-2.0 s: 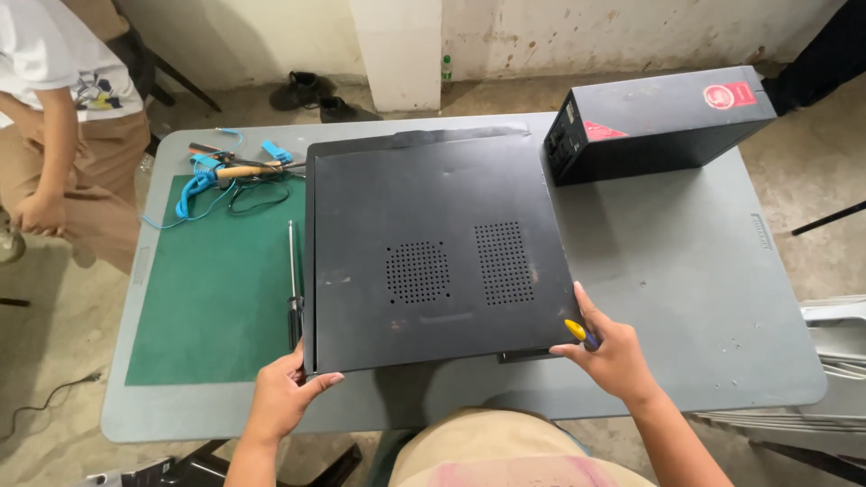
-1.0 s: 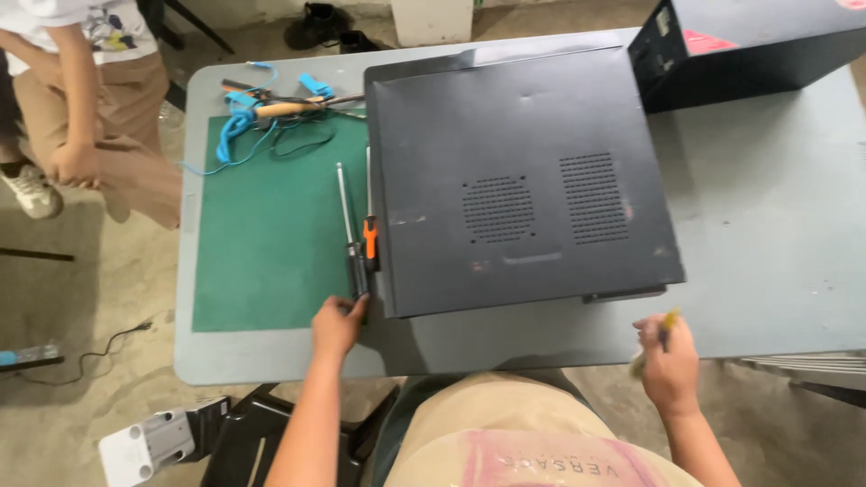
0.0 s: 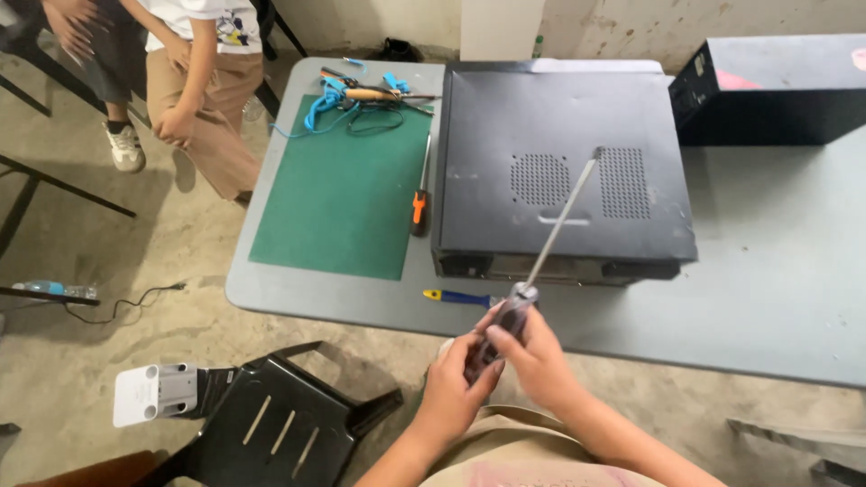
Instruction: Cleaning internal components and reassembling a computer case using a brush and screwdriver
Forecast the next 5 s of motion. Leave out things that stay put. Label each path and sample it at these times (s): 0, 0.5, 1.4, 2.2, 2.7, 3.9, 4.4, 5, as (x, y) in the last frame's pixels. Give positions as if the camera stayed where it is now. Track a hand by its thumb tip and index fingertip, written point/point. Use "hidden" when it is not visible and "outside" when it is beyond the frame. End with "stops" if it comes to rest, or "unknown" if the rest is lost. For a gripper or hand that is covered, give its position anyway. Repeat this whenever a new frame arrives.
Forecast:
long screwdriver with black and clear handle: (526, 289) (624, 468) outside outside outside (655, 395) (681, 393) (688, 395)
small metal screw: hidden hidden (543, 455) (550, 439) hidden (617, 270) (623, 270) (626, 268)
left hand: (493, 368)/(486, 343) (499, 428)/(494, 416) outside/(558, 472) (559, 454)/(580, 443) (550, 370)/(591, 368) (600, 264)/(623, 238) stops
right hand: (496, 335)/(494, 320) outside outside outside outside (647, 423)/(663, 410) (672, 422)/(698, 405) (685, 427)/(707, 416)

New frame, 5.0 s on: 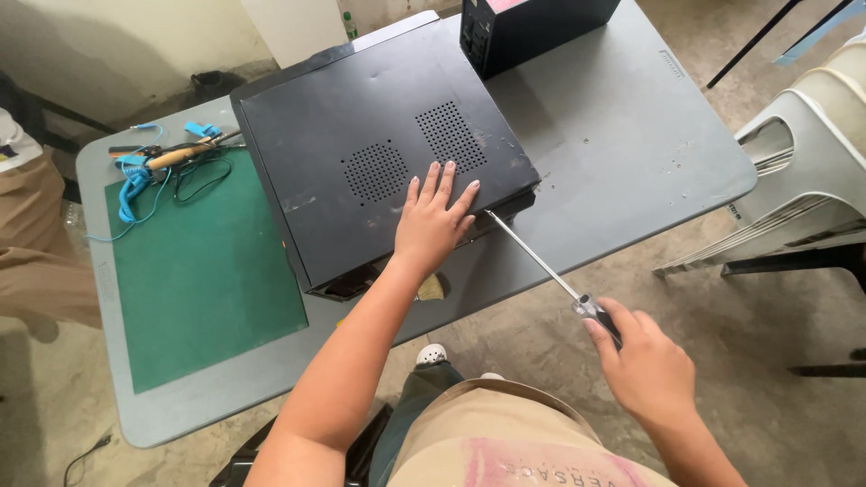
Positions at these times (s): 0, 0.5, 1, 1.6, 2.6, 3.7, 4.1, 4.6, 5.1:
long screwdriver with black and clear handle: (578, 299) (572, 298) (552, 328) (581, 350) (636, 360) (553, 250) (605, 259) (614, 201) (632, 256)
small metal screw: (487, 211) (493, 239) (499, 267) (497, 268) (506, 253) hidden hidden hidden hidden
small metal screw: hidden hidden hidden hidden hidden hidden (591, 143) (591, 143) (568, 147)
left hand: (471, 215)/(476, 183) (472, 215)/(476, 184) (470, 220)/(474, 198) (504, 280)/(502, 252) (502, 242)/(510, 228) (362, 245)/(315, 216) (377, 248)/(306, 224) (338, 247)/(291, 229) (418, 241)/(423, 223)
right hand: (589, 327)/(603, 305) (597, 340)/(606, 308) (566, 359)/(575, 336) (602, 384)/(604, 360) (661, 385)/(672, 371) (564, 278)/(569, 258) (600, 275)/(609, 270) (614, 219)/(629, 209) (646, 286)/(641, 269)

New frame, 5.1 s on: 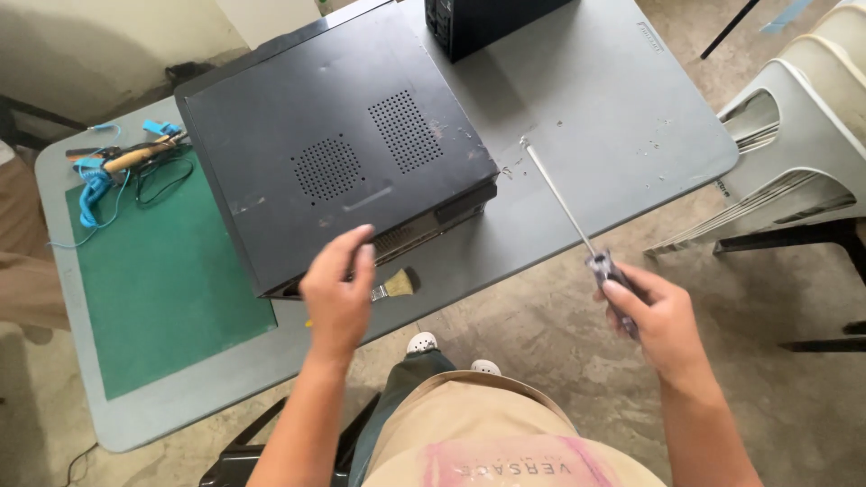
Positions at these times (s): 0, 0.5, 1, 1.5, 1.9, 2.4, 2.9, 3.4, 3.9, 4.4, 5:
long screwdriver with black and clear handle: (594, 253) (582, 329) (590, 348) (587, 348) (566, 334) (527, 315) (529, 311) (529, 309) (524, 305) (526, 301) (512, 313)
small metal screw: (524, 141) (455, 223) (430, 264) (432, 271) (445, 250) (445, 219) (449, 214) (448, 213) (448, 211) (441, 211) (435, 211)
left hand: (364, 249)/(368, 229) (453, 237)/(460, 218) (428, 274)/(423, 238) (424, 268)/(438, 248) (434, 263)/(453, 220) (437, 221)/(439, 174) (438, 214)/(440, 172) (442, 213)/(440, 171) (440, 214)/(440, 172) stops
right hand: (607, 285)/(604, 266) (616, 378)/(605, 338) (628, 393)/(614, 352) (627, 391)/(613, 352) (590, 373)/(587, 341) (540, 348)/(543, 321) (542, 342)/(545, 317) (541, 341)/(544, 317) (544, 349)/(555, 323) (565, 341)/(567, 328) (520, 370)/(547, 337)

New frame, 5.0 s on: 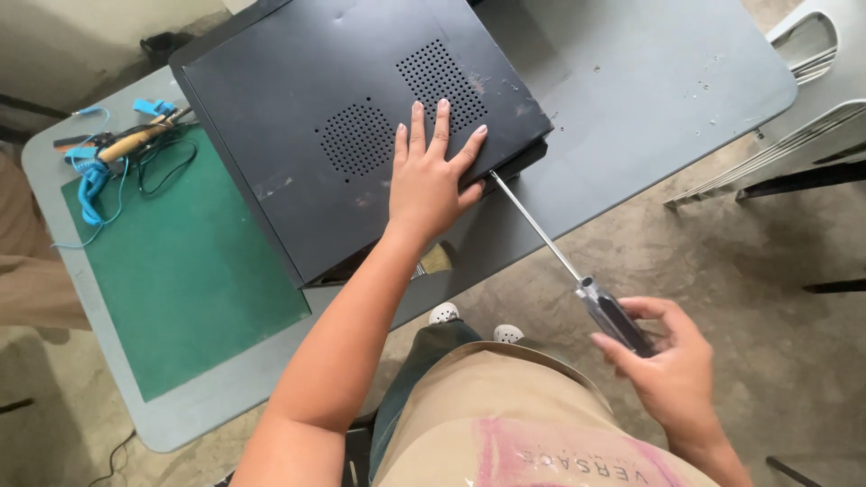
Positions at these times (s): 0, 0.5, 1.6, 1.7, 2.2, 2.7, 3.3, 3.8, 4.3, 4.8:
long screwdriver with black and clear handle: (579, 280) (590, 275) (584, 280) (587, 279) (592, 273) (592, 271) (586, 275) (574, 284) (587, 290) (607, 290)
left hand: (483, 184)/(484, 130) (484, 185)/(485, 130) (485, 186)/(485, 131) (487, 185)/(486, 130) (486, 185)/(485, 130) (486, 185)/(485, 130) (488, 182)/(485, 130) (485, 182)/(482, 136) (482, 173)/(482, 148) (493, 173)/(494, 181)
right hand: (594, 340)/(620, 304) (634, 319)/(632, 317) (595, 334)/(630, 304) (609, 328)/(620, 320) (638, 313)/(636, 314) (613, 330)/(651, 303) (632, 316)/(626, 309) (594, 326)/(596, 313) (609, 329)/(607, 316) (624, 335)/(621, 321)

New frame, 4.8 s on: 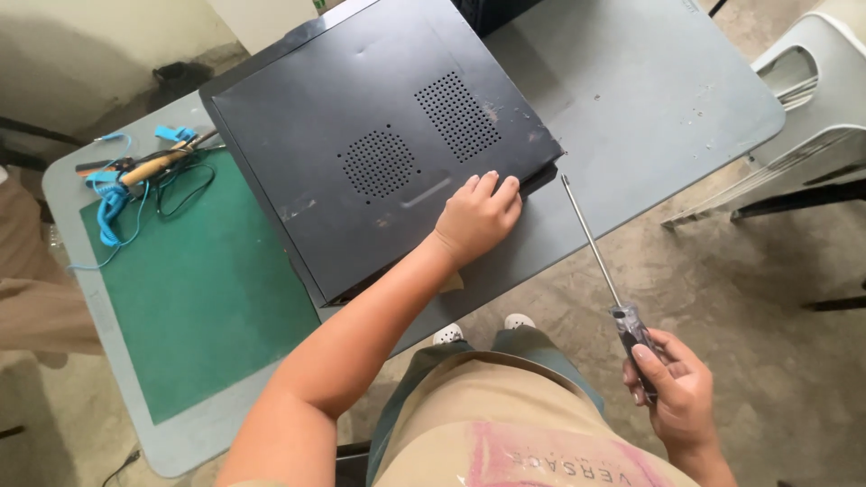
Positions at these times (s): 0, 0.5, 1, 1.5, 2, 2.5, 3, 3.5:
long screwdriver with black and clear handle: (618, 306) (647, 283) (674, 255) (671, 255) (678, 259) (685, 262) (686, 265) (679, 265)
left hand: (506, 195)/(507, 203) (501, 186)/(507, 201) (508, 193)/(495, 185) (505, 203)/(511, 199) (505, 199)/(506, 206) (503, 202)/(504, 209) stops
right hand: (638, 350)/(633, 336) (678, 326)/(669, 310) (714, 292)/(694, 285) (714, 287)/(693, 285) (722, 287)/(701, 288) (731, 290)/(709, 290) (731, 292)/(714, 296) (725, 293)/(707, 293)

